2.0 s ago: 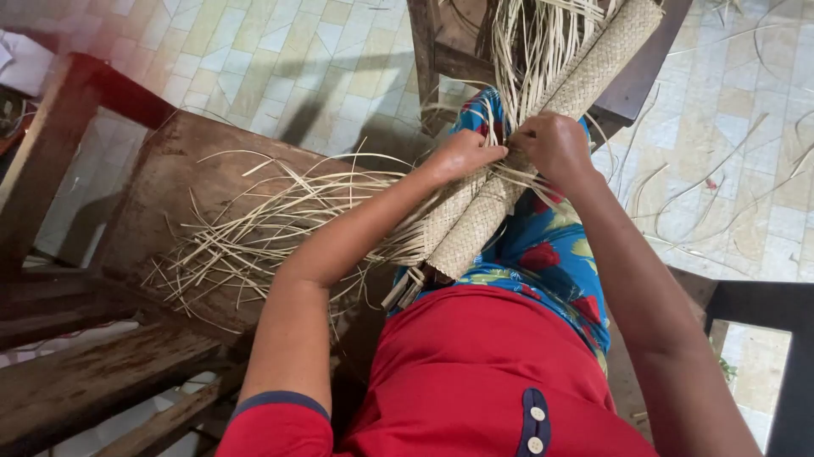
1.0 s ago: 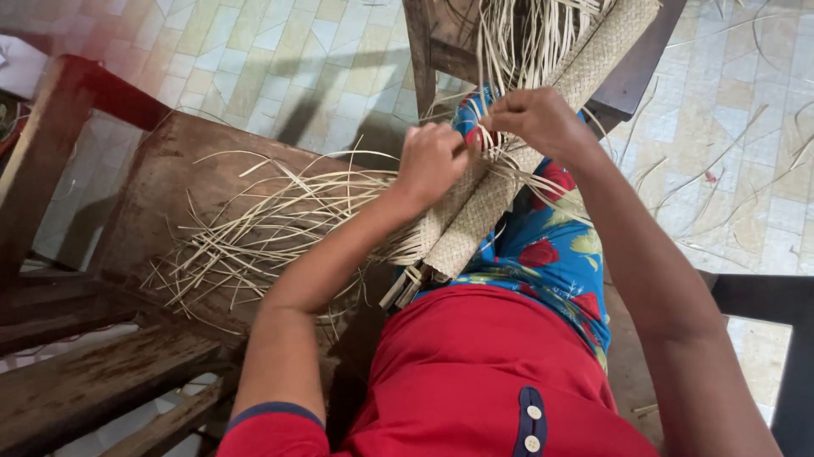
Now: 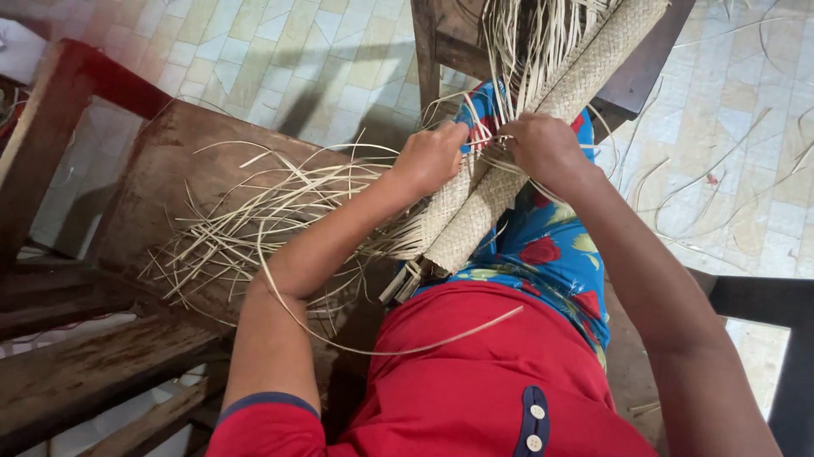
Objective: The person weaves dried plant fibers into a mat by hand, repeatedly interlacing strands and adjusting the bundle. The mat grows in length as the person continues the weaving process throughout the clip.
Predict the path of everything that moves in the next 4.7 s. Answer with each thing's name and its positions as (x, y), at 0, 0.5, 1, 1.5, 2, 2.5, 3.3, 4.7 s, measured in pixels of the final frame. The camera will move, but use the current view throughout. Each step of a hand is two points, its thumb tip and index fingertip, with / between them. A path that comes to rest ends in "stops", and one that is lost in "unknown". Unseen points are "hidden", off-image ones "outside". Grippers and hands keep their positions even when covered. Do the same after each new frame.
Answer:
left hand: (455, 149)/(459, 146) (470, 141)/(461, 149) (472, 149)/(478, 149) (469, 147)/(467, 152) (481, 151)/(480, 156) (487, 159)/(489, 150) (484, 147)/(483, 157) (496, 146)/(491, 150)
right hand: (507, 142)/(503, 137) (509, 146)/(499, 141) (490, 136)/(492, 132) (488, 174)/(484, 171) (487, 162)/(493, 159) (498, 99)/(497, 131) (495, 157)/(508, 166) (527, 103)/(520, 108)

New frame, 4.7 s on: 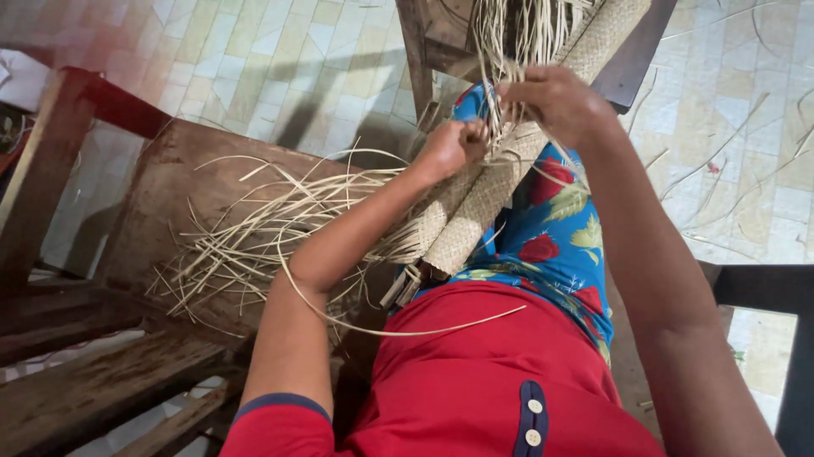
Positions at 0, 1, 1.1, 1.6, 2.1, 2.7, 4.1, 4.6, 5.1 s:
left hand: (487, 146)/(482, 150) (491, 144)/(484, 146) (493, 148)/(486, 148) (491, 125)/(488, 142) (494, 139)/(487, 151) (487, 140)/(492, 136) (451, 68)/(455, 68) outside (205, 21)/(195, 29)
right hand: (512, 102)/(505, 108) (504, 141)/(498, 142) (513, 113)/(502, 118) (491, 122)/(513, 130) (506, 123)/(528, 135) (497, 129)/(520, 122) (508, 199)/(530, 170) (582, 224)/(579, 226) (627, 255)/(623, 246)

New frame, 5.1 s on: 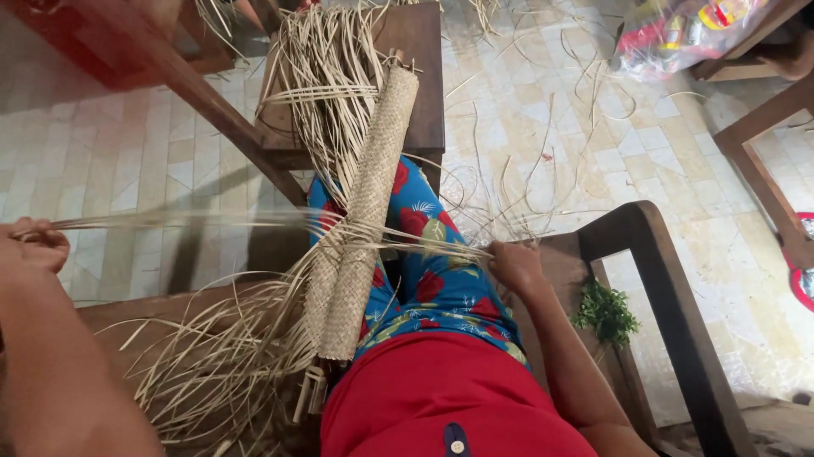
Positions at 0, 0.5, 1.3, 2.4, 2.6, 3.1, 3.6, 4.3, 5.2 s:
rolled woven straw mat with loose fibers: (369, 207) (365, 208) (365, 205) (368, 204) (368, 204) (370, 205) (369, 209) (367, 216) (354, 219)
left hand: (25, 218)/(13, 231) (246, 259)/(220, 239) (311, 314)/(301, 275) (168, 274)/(172, 266) (279, 222)/(277, 228) (350, 224)/(345, 222) (340, 208)/(344, 212) (340, 208)/(341, 202) (250, 288)/(268, 309)
right hand: (494, 261)/(490, 254) (484, 267)/(479, 252) (470, 269)/(469, 251) (467, 270)/(472, 253) (473, 271)/(471, 254) (484, 263)/(474, 248) (513, 267)/(510, 231) (349, 204)/(354, 210) (317, 184)/(319, 189)

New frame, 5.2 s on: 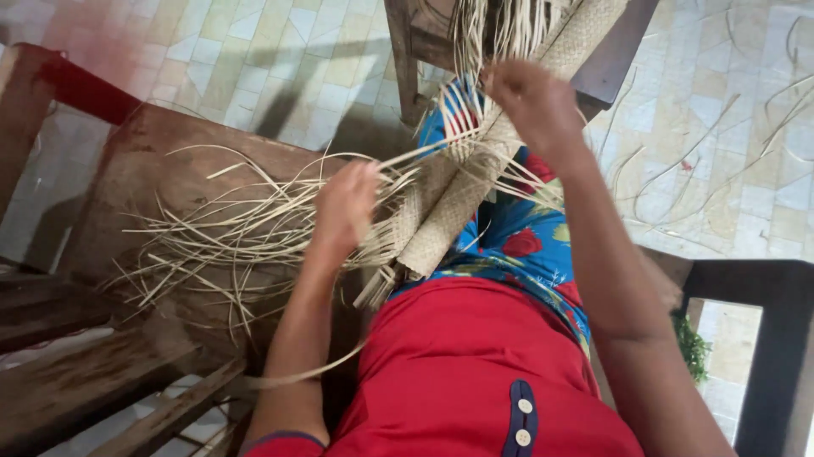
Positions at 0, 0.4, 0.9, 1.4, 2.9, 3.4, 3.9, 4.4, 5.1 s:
left hand: (369, 164)/(375, 193) (199, 173)/(214, 150) (429, 123)/(404, 137) (424, 137)/(417, 142) (435, 141)/(438, 142) (440, 143)/(441, 144) (440, 145)/(442, 136) (443, 136)/(438, 144) (445, 141)/(448, 134)
right hand: (490, 82)/(486, 89) (478, 130)/(481, 127) (461, 141)/(465, 138) (468, 126)/(472, 128) (448, 157)/(456, 149) (446, 161)/(460, 161) (492, 102)/(479, 103) (464, 121)/(468, 127) (455, 89)/(472, 101)

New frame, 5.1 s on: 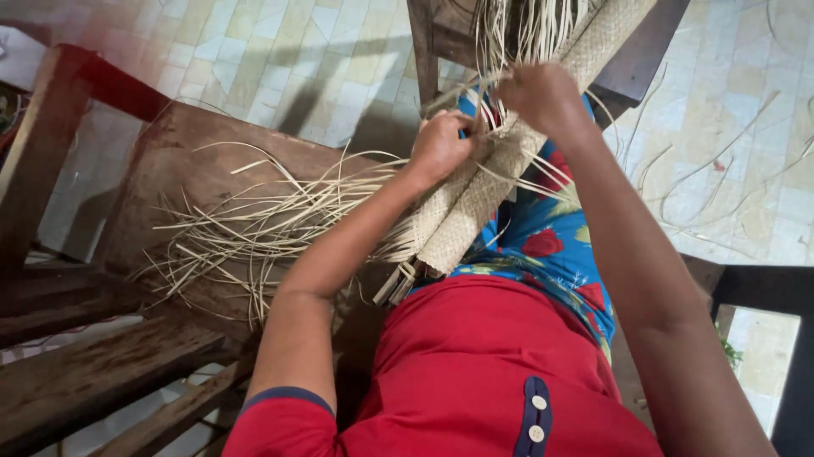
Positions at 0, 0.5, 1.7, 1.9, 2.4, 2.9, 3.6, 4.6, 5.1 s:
left hand: (479, 140)/(481, 132) (492, 126)/(479, 146) (489, 136)/(490, 143) (491, 130)/(490, 141) (482, 133)/(489, 131) (499, 129)/(487, 142) (500, 133)/(498, 130) (502, 128)/(499, 131) unknown
right hand: (492, 87)/(509, 99) (514, 96)/(509, 110) (508, 140)/(529, 143) (507, 158)/(546, 164) (506, 100)/(521, 105) (527, 122)/(545, 123) (518, 92)/(508, 70) (505, 130)/(519, 121) (533, 179)/(557, 165)

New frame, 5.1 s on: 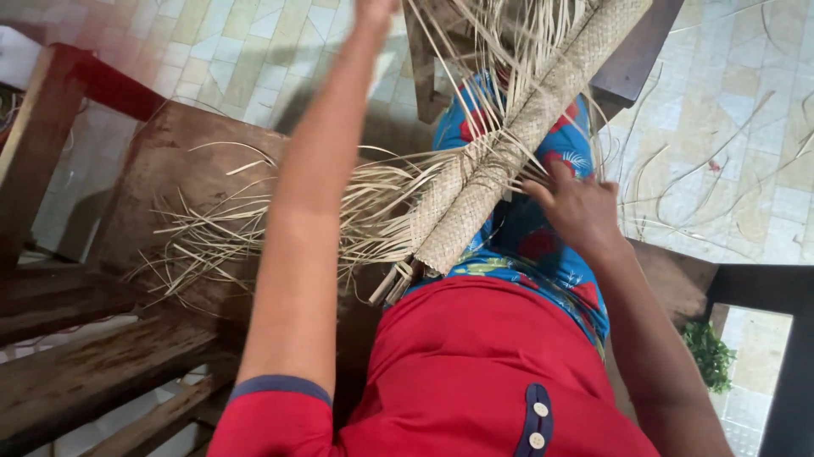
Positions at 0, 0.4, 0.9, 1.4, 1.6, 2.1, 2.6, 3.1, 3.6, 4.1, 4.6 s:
rolled woven straw mat with loose fibers: (524, 135) (523, 133) (521, 135) (521, 136) (521, 137) (511, 146) (517, 144) (517, 138) stops
right hand: (528, 181)/(552, 167) (610, 223)/(618, 237) (642, 192)/(665, 172) (512, 117)/(513, 122) (507, 113)/(508, 119) (492, 102)/(480, 76) (507, 133)/(498, 129) stops

